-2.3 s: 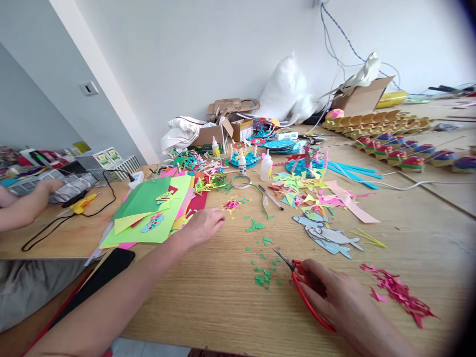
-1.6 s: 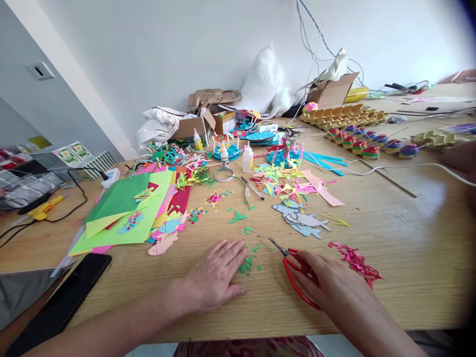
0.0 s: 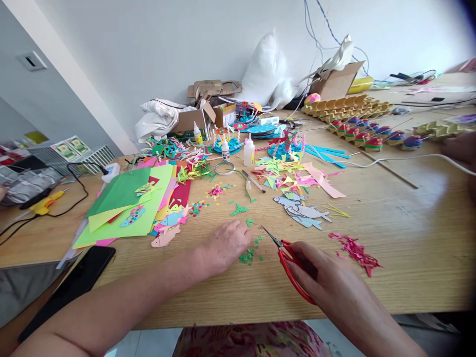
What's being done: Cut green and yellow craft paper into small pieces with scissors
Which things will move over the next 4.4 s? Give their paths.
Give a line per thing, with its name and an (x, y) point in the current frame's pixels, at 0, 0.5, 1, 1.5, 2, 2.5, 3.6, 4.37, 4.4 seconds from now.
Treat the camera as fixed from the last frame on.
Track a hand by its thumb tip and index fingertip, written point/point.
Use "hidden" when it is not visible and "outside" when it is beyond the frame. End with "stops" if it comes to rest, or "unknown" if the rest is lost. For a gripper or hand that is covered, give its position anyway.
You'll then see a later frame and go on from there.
red-handled scissors: (289, 263) (275, 235) (255, 224) (250, 220) (248, 221) (258, 249) (259, 252) (262, 255) (262, 255)
small green paper piece: (249, 229) (247, 229) (244, 225) (239, 222) (238, 223) (234, 217) (237, 221) stops
left hand: (244, 239)/(244, 245) (248, 228)/(247, 228) (248, 226)/(247, 226) (243, 225)/(241, 227) (239, 226)/(239, 227) (234, 219)/(234, 222) (240, 225)/(240, 226) stops
right hand: (287, 257)/(286, 263) (257, 235)/(264, 231) (248, 225)/(251, 221) (244, 223)/(245, 219) (241, 224)/(243, 219) (247, 242)/(255, 246) (250, 244)/(255, 249) (251, 245)/(259, 252) (251, 245)/(260, 252)

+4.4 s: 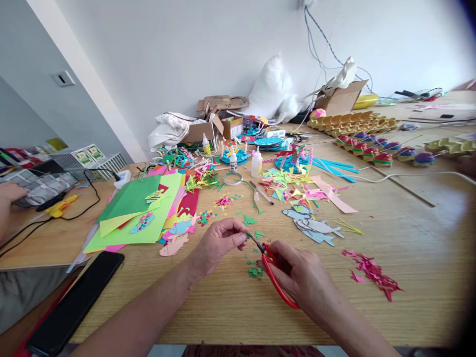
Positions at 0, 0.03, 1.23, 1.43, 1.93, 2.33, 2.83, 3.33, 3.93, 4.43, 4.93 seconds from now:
red-handled scissors: (273, 270) (273, 270) (276, 273) (276, 274) (276, 277) (277, 276) (276, 278) (280, 282) (285, 287) (290, 280) (290, 296)
small green paper piece: (247, 234) (247, 234) (249, 236) (248, 236) (249, 240) (249, 241) (248, 244) (246, 245) (208, 215) hidden hidden
left hand: (250, 237)/(248, 238) (250, 237)/(248, 237) (251, 238)/(248, 239) (251, 238)/(249, 242) (252, 243)/(249, 246) (251, 243)/(248, 246) (250, 246)/(247, 250) (248, 247)/(244, 250) (204, 219)/(203, 227) (209, 216)/(216, 217) (229, 240)/(241, 240)
right hand: (262, 259)/(270, 266) (262, 259)/(271, 266) (268, 264)/(274, 277) (266, 265)/(273, 276) (267, 267)/(274, 278) (267, 267)/(277, 280) (267, 269)/(279, 281) (270, 271)/(281, 285) (280, 277)/(285, 283) (287, 274)/(295, 281) (287, 290)/(289, 293)

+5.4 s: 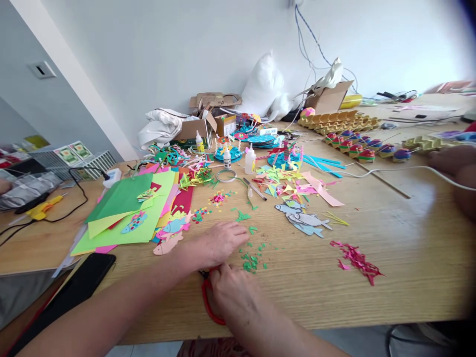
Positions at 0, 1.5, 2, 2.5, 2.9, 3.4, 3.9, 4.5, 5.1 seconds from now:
red-handled scissors: (210, 296) (215, 286) stops
pile of green paper clippings: (251, 262) (251, 262) (251, 262) (312, 258) (316, 257) (320, 255) (338, 256) (359, 257) (351, 255)
left hand: (239, 241)/(252, 240) (209, 230)/(225, 227) (212, 233)/(227, 232) (211, 236)/(227, 234) (212, 236)/(225, 236) (214, 237)/(227, 238) (214, 236)/(226, 238) (213, 233)/(224, 235) (223, 240)/(222, 247)
right hand: (221, 286)/(216, 284) (238, 267)/(237, 239) (240, 259)/(240, 235) (255, 274)/(255, 250) (292, 282)/(287, 250) (309, 298)/(301, 256) (323, 283)/(318, 247) (349, 298)/(341, 256) (328, 293)/(323, 260)

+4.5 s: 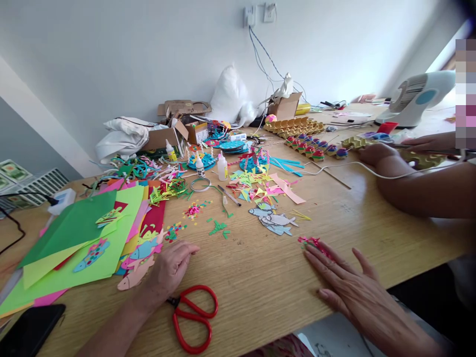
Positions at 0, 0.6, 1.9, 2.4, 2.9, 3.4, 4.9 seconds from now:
left hand: (187, 252)/(199, 252) (198, 257)/(197, 266) (165, 232)/(168, 229) (150, 233)/(163, 225) (148, 231)/(160, 224) (154, 235)/(166, 232) (140, 232)/(153, 226)
right hand: (316, 291)/(305, 252) (300, 289)/(292, 258) (267, 269)/(252, 260) (201, 264)/(184, 253) (170, 266)/(163, 244) (188, 254)/(186, 236) (173, 241)/(168, 233)

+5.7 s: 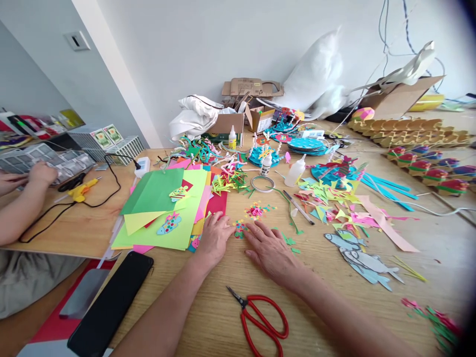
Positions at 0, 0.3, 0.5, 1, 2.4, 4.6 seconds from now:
left hand: (227, 232)/(237, 229) (232, 233)/(241, 231) (231, 232)/(239, 229) (221, 229)/(233, 227) (228, 237)/(233, 247) (190, 236)/(191, 238)
right hand: (248, 250)/(240, 232) (247, 252)/(241, 236) (250, 250)/(244, 235) (245, 248)/(238, 231) (244, 254)/(242, 235) (258, 278)/(253, 289)

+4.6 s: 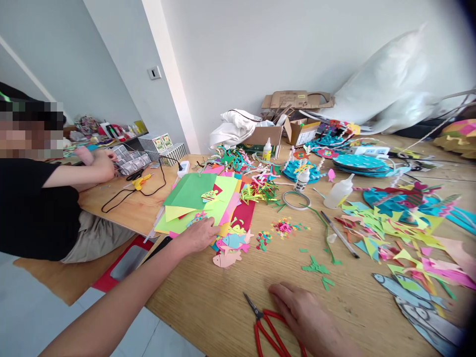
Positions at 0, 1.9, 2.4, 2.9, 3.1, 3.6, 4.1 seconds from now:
stack of green and pink paper sheets: (199, 201) (197, 200) (197, 200) (198, 196) (197, 194) (196, 195) (187, 195)
yellow paper sheet: hidden hidden hidden hidden (205, 207) (207, 210) (213, 200)
left hand: (215, 235)/(216, 237) (201, 227)/(210, 220) (207, 231)/(208, 226) (205, 218)/(207, 219) (203, 213)/(203, 216) stops

